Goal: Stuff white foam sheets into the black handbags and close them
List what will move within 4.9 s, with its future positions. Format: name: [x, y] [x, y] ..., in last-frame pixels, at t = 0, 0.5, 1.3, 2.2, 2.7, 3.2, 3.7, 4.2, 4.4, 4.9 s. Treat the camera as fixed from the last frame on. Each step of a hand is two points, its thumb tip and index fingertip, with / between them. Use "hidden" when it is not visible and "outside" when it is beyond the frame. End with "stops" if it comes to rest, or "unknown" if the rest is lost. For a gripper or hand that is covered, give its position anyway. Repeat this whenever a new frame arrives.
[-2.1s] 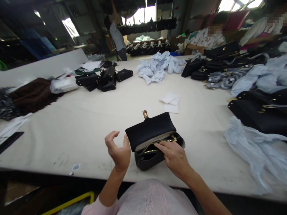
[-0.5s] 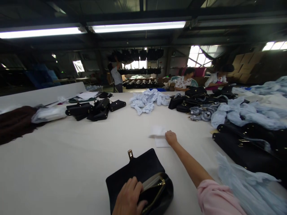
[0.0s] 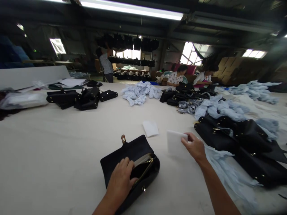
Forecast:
black handbag with gold clasp: [132, 168] [134, 168] [129, 170] [130, 173] [133, 174] [132, 175] [131, 174] [131, 174] [131, 172] [133, 172]
white foam sheet: [177, 143] [173, 146] [132, 181] [134, 190] [137, 193] [134, 190] [132, 188] [136, 179] [140, 172] [142, 173]
left hand: [132, 175]/[134, 169] [135, 179]/[133, 170] [124, 179]/[126, 180] [128, 185]/[128, 191] [125, 183]/[125, 191] [125, 182]/[128, 190] [126, 183]/[129, 191] [126, 181]/[126, 187] [131, 179]/[134, 178] [133, 182]/[134, 182]
right hand: [181, 137]/[182, 136] [171, 155]/[170, 152] [148, 166]/[137, 174] [141, 183]/[129, 190] [138, 185]/[137, 187] unknown

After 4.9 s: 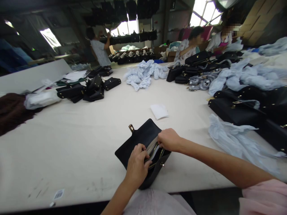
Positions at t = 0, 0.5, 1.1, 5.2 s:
left hand: [147, 160]/[148, 160] [147, 160]/[147, 160] [165, 143]/[169, 139] unknown
right hand: [162, 145]/[161, 144] [165, 137]/[164, 136] [167, 144]/[166, 145] [107, 115]/[106, 110]

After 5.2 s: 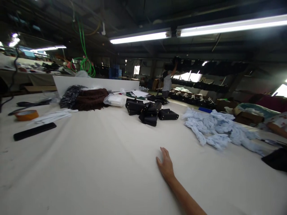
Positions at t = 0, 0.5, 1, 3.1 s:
right hand: [160, 157]/[161, 148] [157, 142]/[158, 135] [165, 152]/[165, 145] [164, 127]/[163, 127]

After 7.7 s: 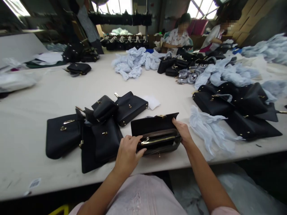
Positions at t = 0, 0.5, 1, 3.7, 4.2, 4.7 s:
white foam sheet: [152, 102] [152, 102] [152, 102] [177, 159] [165, 158] [173, 133]
black handbag with gold clasp: [157, 135] [163, 148] [160, 139] [157, 138] stops
left hand: [144, 149]/[144, 138] [143, 151]/[144, 148] [141, 144]/[138, 141] [156, 145]/[157, 140] [156, 148]/[158, 137] [155, 145]/[158, 132]

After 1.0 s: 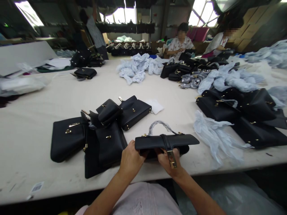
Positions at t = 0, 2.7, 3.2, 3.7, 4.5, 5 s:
white foam sheet: [156, 106] [184, 167] [172, 165] [178, 140] [166, 151] [164, 149]
black handbag with gold clasp: [165, 145] [161, 144] [159, 144] [160, 143] [160, 144] [164, 148]
left hand: [145, 149]/[142, 146] [161, 151]/[161, 146] [161, 155]/[162, 142] [159, 151]/[163, 137] [154, 148]/[163, 138] [152, 148]/[158, 147]
right hand: [159, 149]/[157, 151] [191, 162]/[184, 161] [176, 153]/[170, 152] [176, 139]/[173, 137] [174, 142]/[168, 146] [173, 151]/[171, 154]

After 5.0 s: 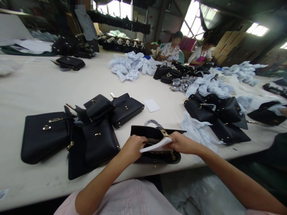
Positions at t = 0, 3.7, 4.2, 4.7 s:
black handbag with gold clasp: [156, 145] [151, 141] stops
right hand: [164, 147]/[162, 150] [167, 141]/[170, 148] [173, 144]/[170, 144] [175, 137]/[171, 134]

